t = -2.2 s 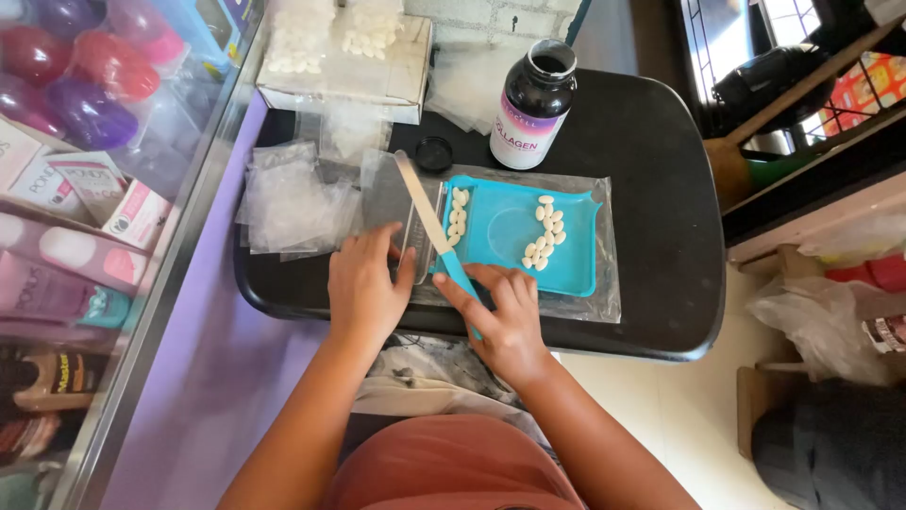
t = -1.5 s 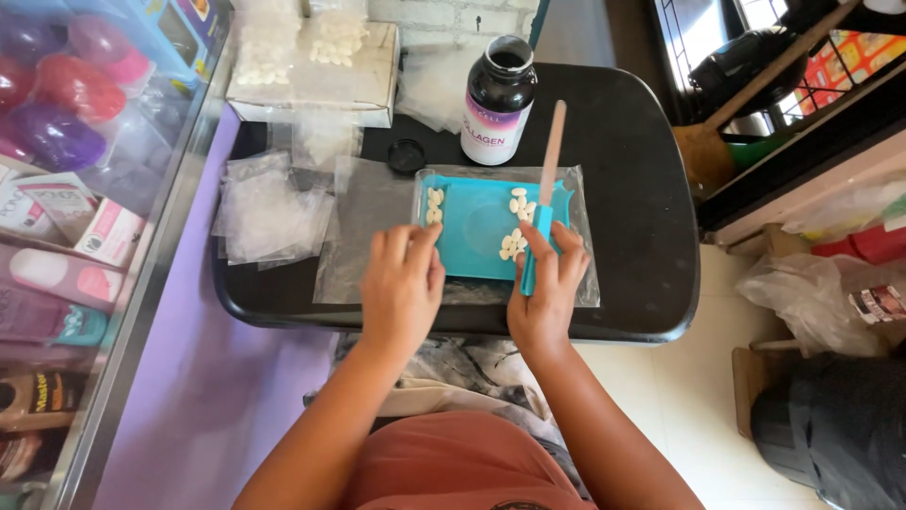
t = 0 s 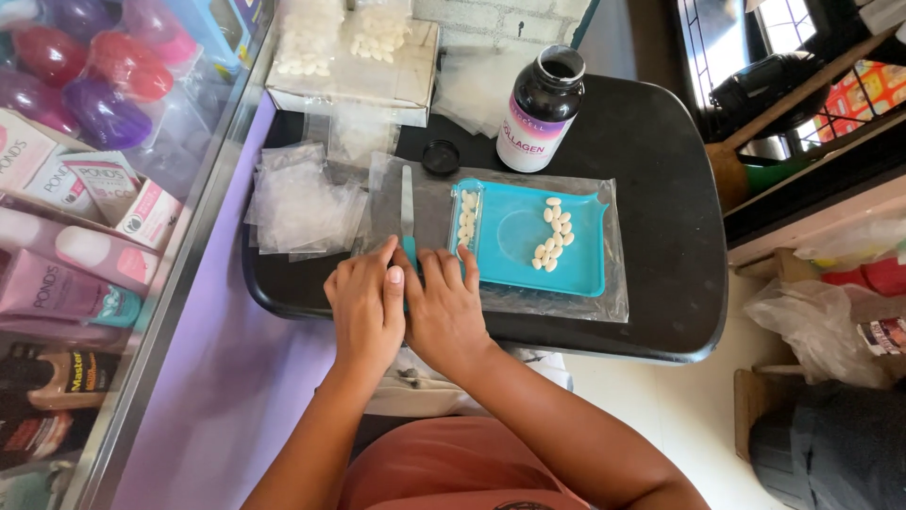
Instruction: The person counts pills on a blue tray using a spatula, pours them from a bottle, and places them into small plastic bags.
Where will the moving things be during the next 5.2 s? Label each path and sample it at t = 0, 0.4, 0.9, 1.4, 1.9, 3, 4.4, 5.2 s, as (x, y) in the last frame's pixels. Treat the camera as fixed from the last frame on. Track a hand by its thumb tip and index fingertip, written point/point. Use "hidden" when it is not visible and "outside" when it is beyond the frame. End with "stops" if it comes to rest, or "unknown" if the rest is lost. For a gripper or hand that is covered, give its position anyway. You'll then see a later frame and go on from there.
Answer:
blue pill counting tray: (529, 237) (529, 237) (529, 237) (517, 224) (416, 228) (287, 238) (444, 138) (496, 107)
metal spatula with teal handle: (408, 227) (418, 219) (418, 219) (418, 219) (418, 219) hidden (571, 84) (642, 70)
left hand: (397, 270)/(394, 240) (436, 280)/(429, 243) (488, 270)/(483, 237) (478, 259)/(463, 205) (377, 262)/(349, 205) (252, 279)/(207, 229) (388, 169)/(361, 99) (444, 125)/(429, 50)
right hand: (400, 295)/(401, 246) (434, 309)/(428, 259) (593, 252)/(606, 227) (598, 242)/(605, 206) (506, 224)/(508, 188) (409, 253)/(400, 234) (593, 153)/(607, 131) (631, 107)/(649, 109)

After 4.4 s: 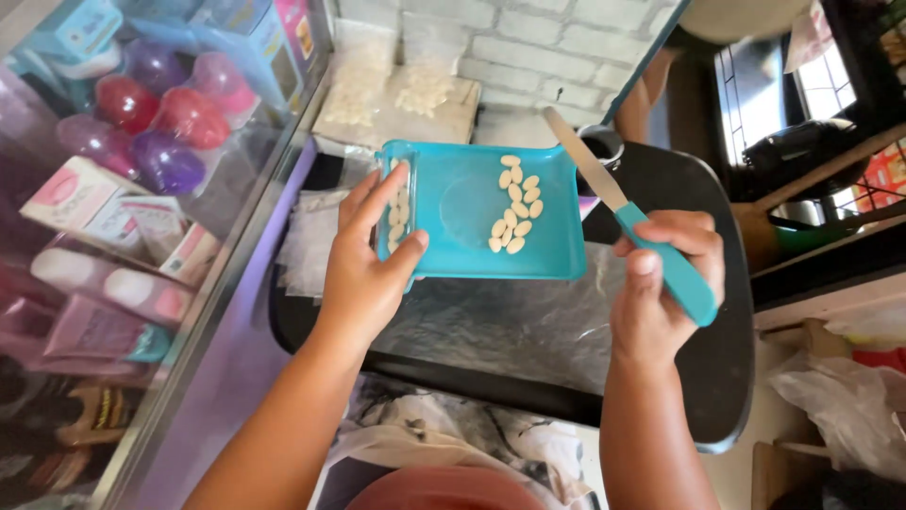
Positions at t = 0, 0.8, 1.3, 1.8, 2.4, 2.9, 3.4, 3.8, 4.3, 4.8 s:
blue pill counting tray: (480, 211) (536, 185) (529, 185) stops
metal spatula with teal handle: (627, 215) (697, 197) (710, 197) (714, 201) (711, 194) (708, 212) (693, 199) (691, 211) (685, 212) (692, 206)
left hand: (422, 238)/(403, 171) (482, 201)/(475, 129) (464, 202)/(468, 131) stops
right hand: (637, 264)/(650, 234) (676, 211)/(694, 213) (694, 212)/(712, 220) (702, 220)/(716, 227) (690, 212)/(705, 220) (674, 241)/(699, 234) (662, 227)/(683, 222) (663, 250)/(683, 237) (653, 241)/(673, 233) (661, 232)/(683, 226)

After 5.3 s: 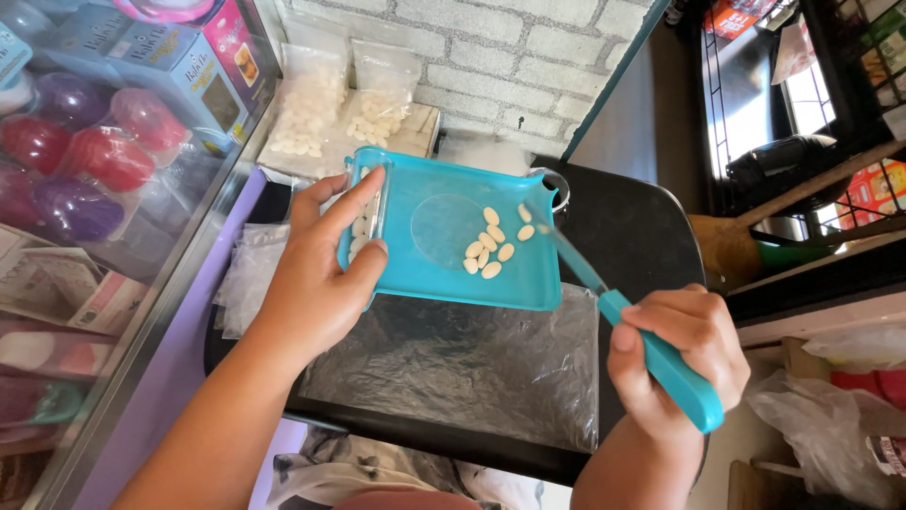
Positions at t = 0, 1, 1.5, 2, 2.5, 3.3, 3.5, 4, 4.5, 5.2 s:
metal spatula with teal handle: (617, 307) (621, 335) (592, 285) (609, 311) (611, 320) (586, 284) (595, 288) (587, 307) (583, 284) (596, 308)
right hand: (615, 315)/(639, 306) (627, 351)/(649, 335) (584, 293)/(599, 291) (612, 318)/(630, 307) (607, 329)/(626, 323) (579, 294)/(593, 290) (584, 300)/(607, 292) (582, 322)/(605, 310) (579, 293)/(593, 290) (593, 323)/(616, 311)

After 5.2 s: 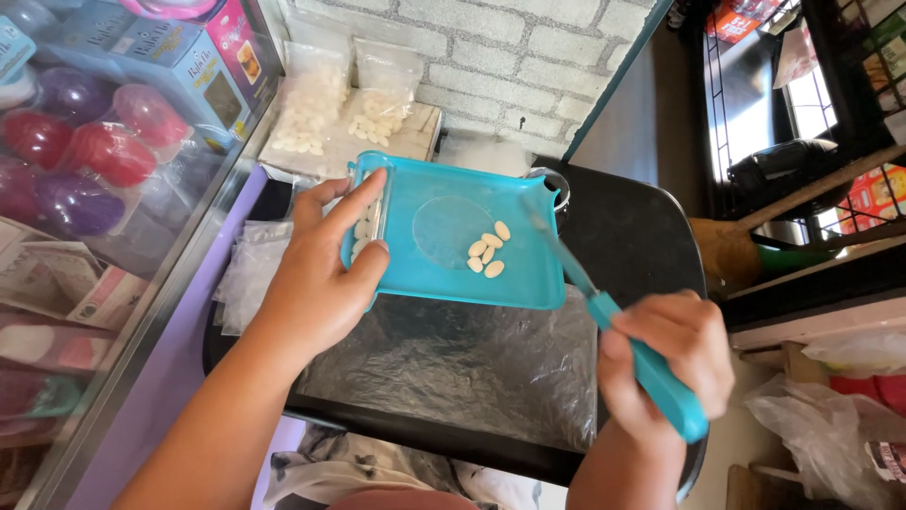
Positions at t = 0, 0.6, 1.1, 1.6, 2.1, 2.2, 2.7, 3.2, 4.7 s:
metal spatula with teal handle: (606, 310) (588, 302) (581, 287) (601, 305) (606, 338) (602, 329) (591, 293) (624, 344) (606, 321)
right hand: (603, 326)/(626, 314) (575, 315)/(597, 310) (575, 293)/(589, 295) (602, 317)/(622, 316) (612, 353)/(633, 340) (605, 341)/(626, 327) (585, 300)/(604, 297) (649, 362)/(661, 344) (615, 334)/(633, 322)

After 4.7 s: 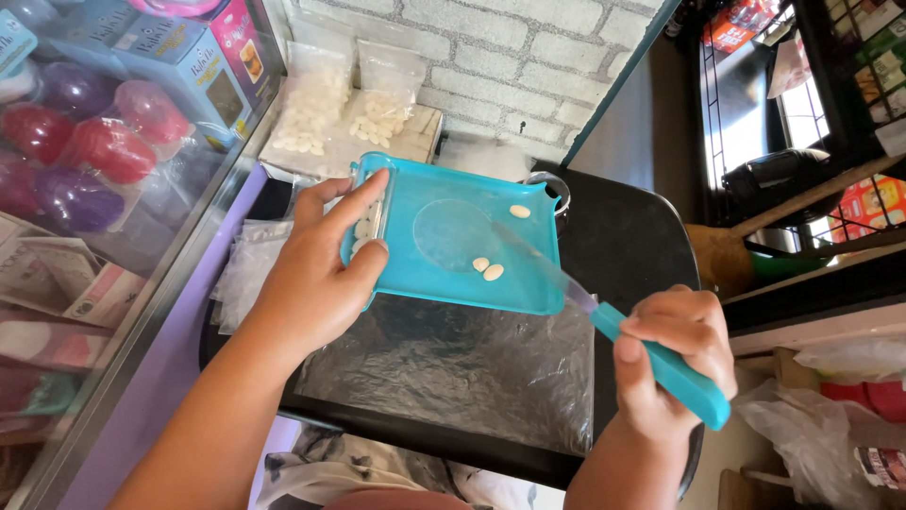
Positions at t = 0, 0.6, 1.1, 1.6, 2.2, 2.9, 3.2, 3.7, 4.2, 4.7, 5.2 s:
blue pill counting tray: (454, 234) (457, 232) (458, 235) (456, 234) (456, 233) (457, 232) (456, 232) (456, 231) (456, 232) (435, 262) (464, 347)
metal spatula with teal handle: (609, 320) (592, 293) (636, 350) (648, 345) (605, 297) (616, 320) (606, 342) (583, 290) (601, 281) (576, 260) (630, 364)
left hand: (380, 248)/(383, 175) (384, 253)/(385, 173) (385, 252)/(386, 175) (384, 252)/(386, 176) (384, 253)/(386, 175) (384, 251)/(383, 172) (382, 250)/(384, 174) (383, 251)/(383, 173) (382, 251)/(381, 174) (364, 274)/(354, 189) (392, 352)/(384, 270)
right hand: (617, 333)/(635, 321) (585, 301)/(601, 300) (666, 364)/(675, 350) (675, 364)/(685, 347) (601, 308)/(618, 302) (620, 330)/(643, 322) (601, 358)/(622, 353) (573, 301)/(585, 300) (593, 290)/(621, 274) (550, 298)/(559, 281) (583, 403)/(603, 394)

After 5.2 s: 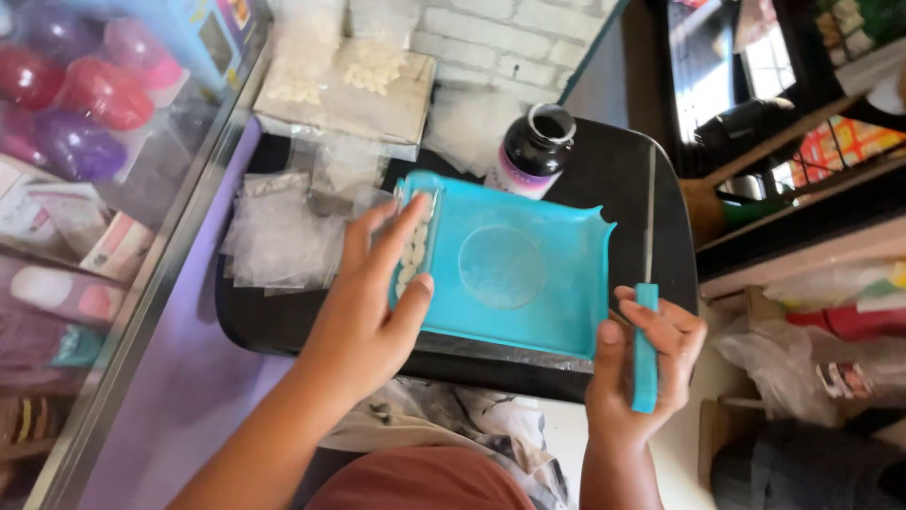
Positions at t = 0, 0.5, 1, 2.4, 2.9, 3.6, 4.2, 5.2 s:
blue pill counting tray: (498, 268) (498, 290) (494, 292) (499, 284) stops
metal spatula with teal handle: (647, 283) (599, 295) (583, 296) (376, 283) (385, 291) stops
small clear zip bag: hidden hidden hidden hidden (262, 236) (248, 239) (390, 275) (459, 177)
left hand: (427, 279)/(420, 197) (444, 306)/(437, 250) (444, 307)/(438, 254) (309, 327)/(319, 279) (276, 288)/(255, 254) (282, 286)/(247, 251) (302, 260)/(349, 214) (433, 224)/(417, 216)
right hand: (607, 320)/(626, 307) (580, 328)/(585, 318) (568, 332)/(567, 316) (333, 346)/(331, 301) (321, 266)/(294, 237) (302, 242)/(279, 223) (456, 255)/(464, 264) (499, 213)/(526, 199)

